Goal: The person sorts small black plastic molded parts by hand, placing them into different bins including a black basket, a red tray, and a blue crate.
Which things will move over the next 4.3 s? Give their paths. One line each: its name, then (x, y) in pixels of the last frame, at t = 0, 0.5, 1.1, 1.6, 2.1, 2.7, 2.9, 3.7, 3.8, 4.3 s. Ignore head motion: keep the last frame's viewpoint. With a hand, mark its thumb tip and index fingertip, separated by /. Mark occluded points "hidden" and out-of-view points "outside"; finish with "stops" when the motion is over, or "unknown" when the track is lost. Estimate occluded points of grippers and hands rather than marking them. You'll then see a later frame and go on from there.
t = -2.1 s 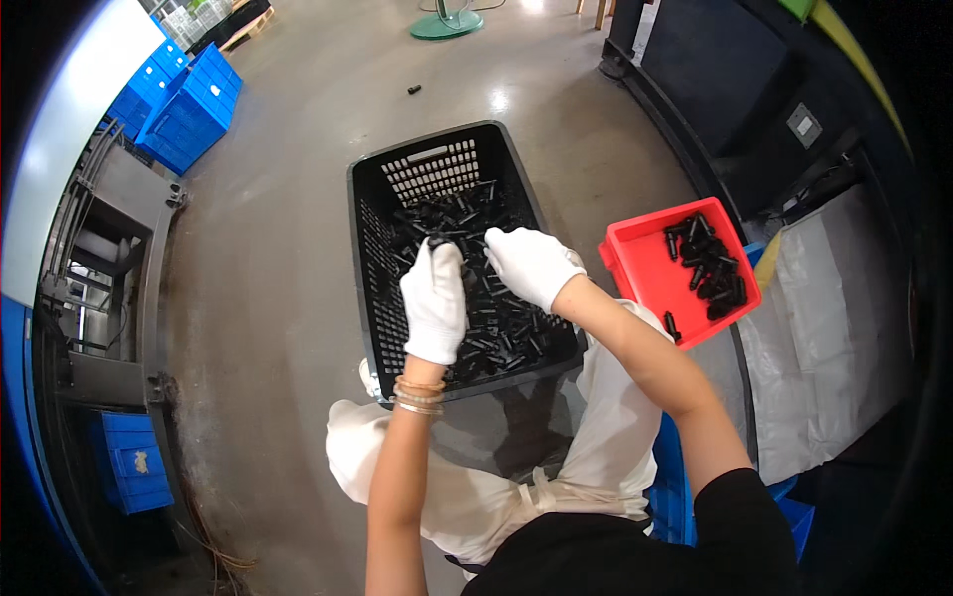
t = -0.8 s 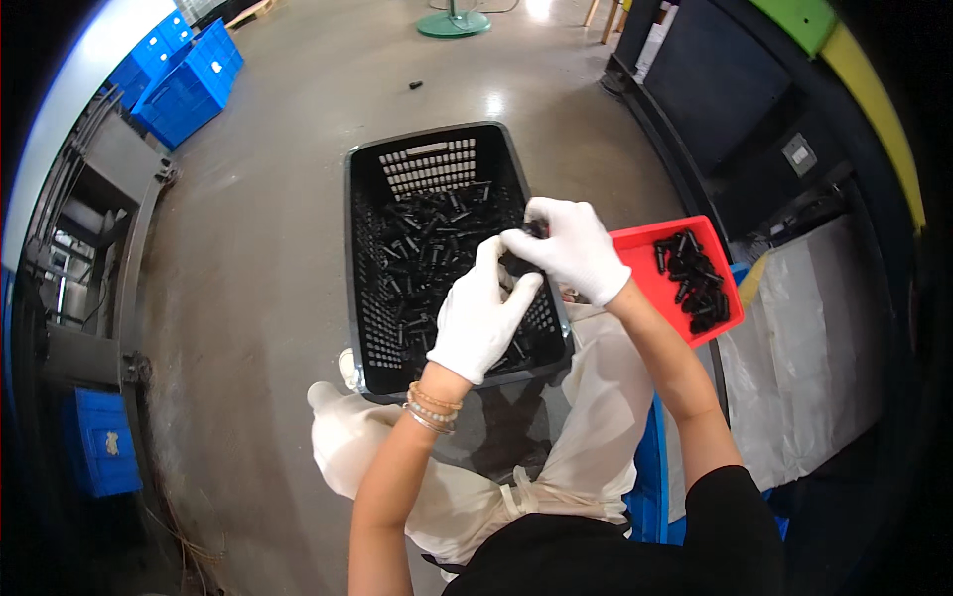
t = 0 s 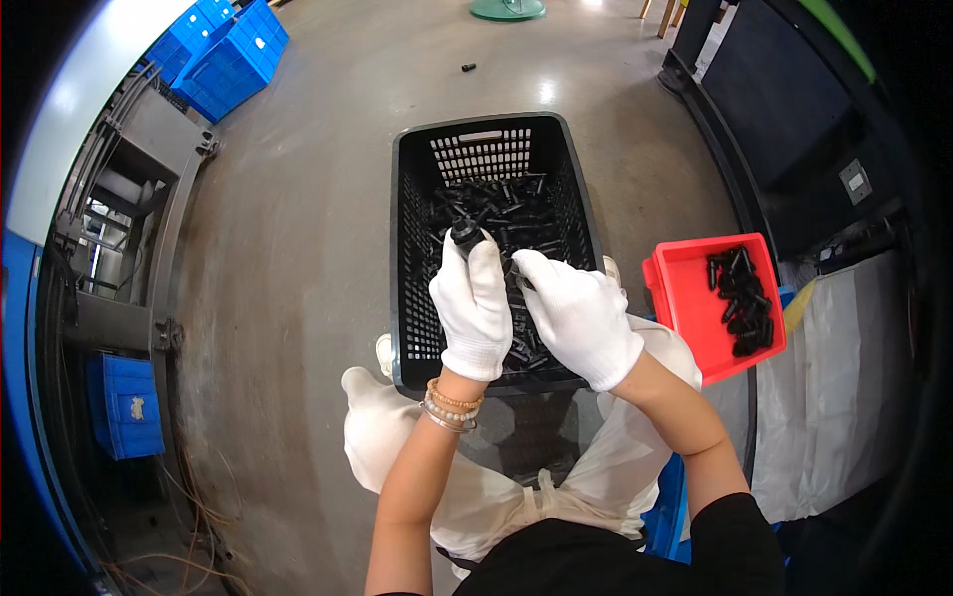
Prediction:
red and black utility knife: (520, 274) (524, 262) (558, 292) (576, 296) (575, 291) hidden hidden hidden hidden (707, 229)
black plastic molded part: (471, 243) (578, 311) (506, 278) hidden hidden hidden hidden hidden hidden hidden
left hand: (476, 241)/(493, 246) (586, 306)/(558, 287) (483, 253)/(514, 266) (511, 261)/(509, 260) (537, 323)/(522, 318) (519, 335)/(502, 326) (520, 339)/(502, 331) (533, 347)/(518, 336) (538, 347)/(523, 337) (588, 306)/(578, 278)
right hand: (526, 287)/(526, 268) (525, 272)/(537, 258) (515, 261)/(523, 280) (550, 241)/(548, 259) (541, 245)/(541, 251) (736, 266)/(734, 253) (745, 277)/(747, 256) (674, 352)/(680, 348) (671, 354)/(681, 348) (673, 244)/(675, 242)

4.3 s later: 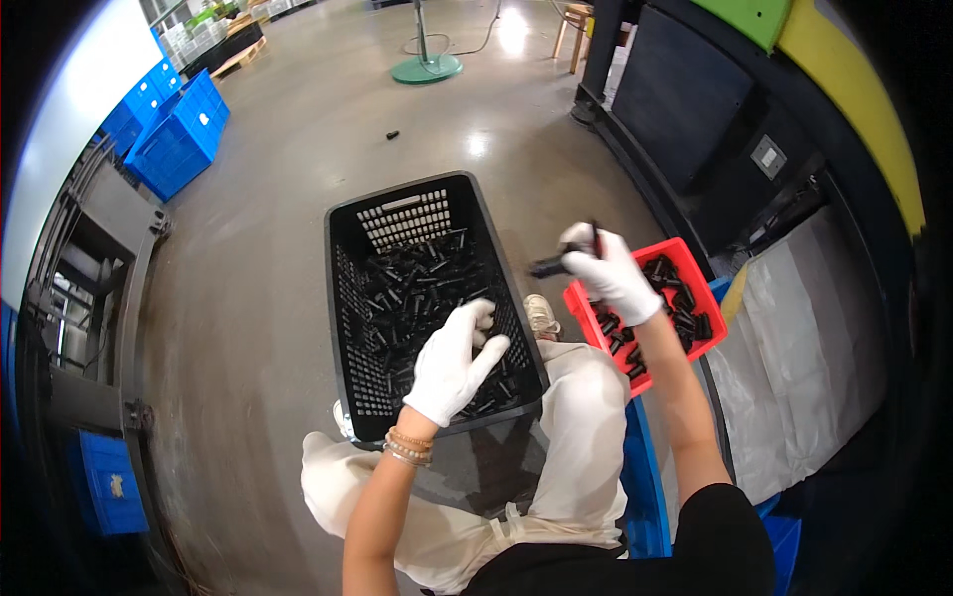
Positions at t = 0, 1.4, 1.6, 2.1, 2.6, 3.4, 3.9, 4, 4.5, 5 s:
red and black utility knife: (597, 246) (426, 324) (427, 326) hidden hidden (631, 285) (467, 317) (466, 315) (434, 330) (440, 328)
black plastic molded part: (554, 264) (378, 304) (379, 306) (403, 308) hidden hidden hidden hidden hidden hidden
black plastic molded part: hidden hidden hidden hidden hidden (608, 270) (414, 307) (396, 314) (389, 313) (399, 318)
left hand: (497, 338)/(485, 316) (383, 300)/(396, 308) (388, 301)/(391, 307) (405, 303)/(399, 299) (437, 325)/(430, 322) (477, 337)/(467, 329) (418, 307)/(423, 301) (388, 308)/(409, 312) (392, 311)/(398, 309) (401, 316)/(408, 312)
right hand: (567, 267)/(570, 265) (440, 335)/(424, 309) (443, 336)/(427, 311) (466, 332)/(461, 324) (595, 265)/(598, 258) (613, 273)/(610, 266) (448, 284)/(434, 305) (450, 286)/(430, 306) (442, 341)/(424, 311) (445, 340)/(430, 321)

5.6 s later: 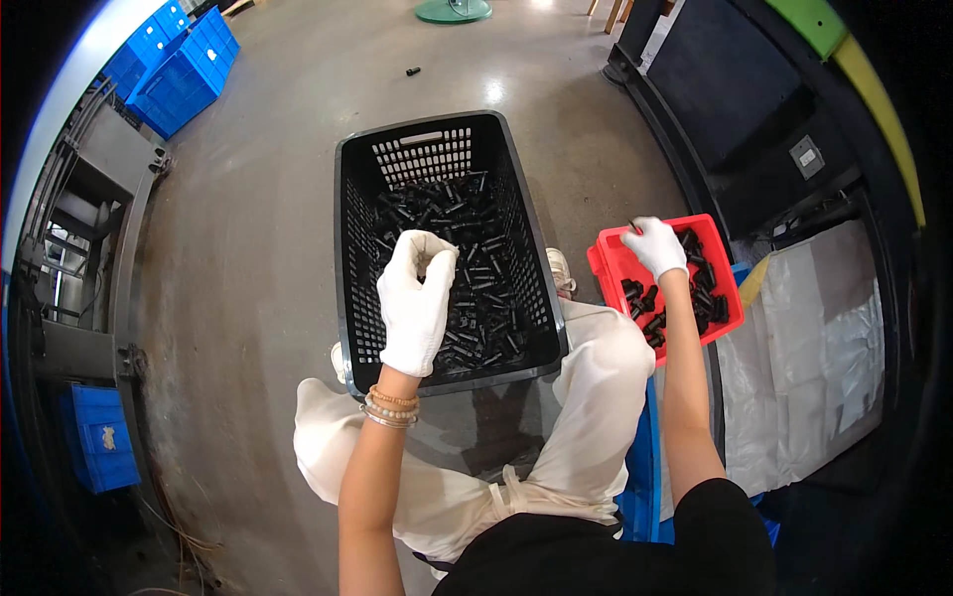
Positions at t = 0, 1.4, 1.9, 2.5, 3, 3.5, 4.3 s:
black plastic molded part: hidden (425, 257) (390, 266) (393, 268) (398, 267) (393, 265) (441, 263)
left hand: (449, 253)/(449, 254) (424, 258)/(443, 257) (375, 269)/(412, 263) (370, 276)/(418, 264) (376, 269)/(421, 261) (372, 270)/(417, 261) (462, 261)/(470, 258)
right hand: (627, 239)/(632, 233) (485, 249)/(463, 217) (457, 297)/(435, 260) (460, 304)/(434, 263) (457, 294)/(434, 258) (455, 301)/(433, 261) (535, 225)/(532, 217)

